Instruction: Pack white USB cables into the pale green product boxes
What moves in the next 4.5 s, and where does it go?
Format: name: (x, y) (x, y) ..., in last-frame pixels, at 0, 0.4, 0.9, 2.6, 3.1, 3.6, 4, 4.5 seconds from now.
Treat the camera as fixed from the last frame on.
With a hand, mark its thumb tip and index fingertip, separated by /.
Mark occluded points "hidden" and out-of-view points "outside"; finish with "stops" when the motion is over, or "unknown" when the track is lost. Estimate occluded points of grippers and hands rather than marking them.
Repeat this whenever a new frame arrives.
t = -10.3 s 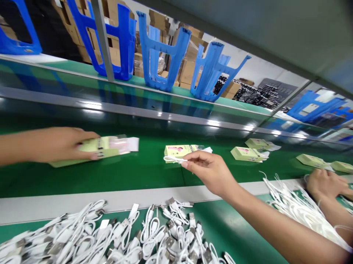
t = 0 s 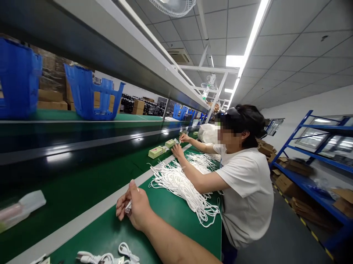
coiled white USB cable: (128, 208) (101, 191) (83, 198) hidden hidden hidden hidden hidden
coiled white USB cable: (128, 253) (128, 253) (128, 253) (132, 262) (142, 233) (52, 242) outside outside
right hand: (132, 181)/(125, 198) (97, 185)/(95, 190) (84, 198)/(81, 196) outside/(120, 259) (144, 238)/(139, 229) (36, 236)/(44, 232) outside outside

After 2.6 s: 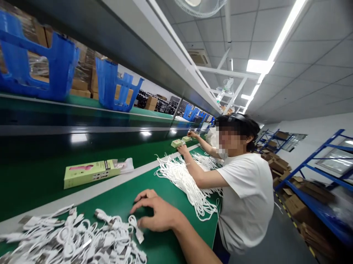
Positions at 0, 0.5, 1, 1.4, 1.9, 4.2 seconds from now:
pale green product box: hidden hidden outside outside (4, 184) (87, 167)
coiled white USB cable: (135, 227) (144, 209) (79, 196) (29, 184) (46, 174) hidden
right hand: (135, 232)/(126, 222) (146, 213)/(143, 205) (70, 187)/(74, 187) (45, 176)/(39, 176) (46, 174)/(36, 177) (103, 177)/(101, 175)

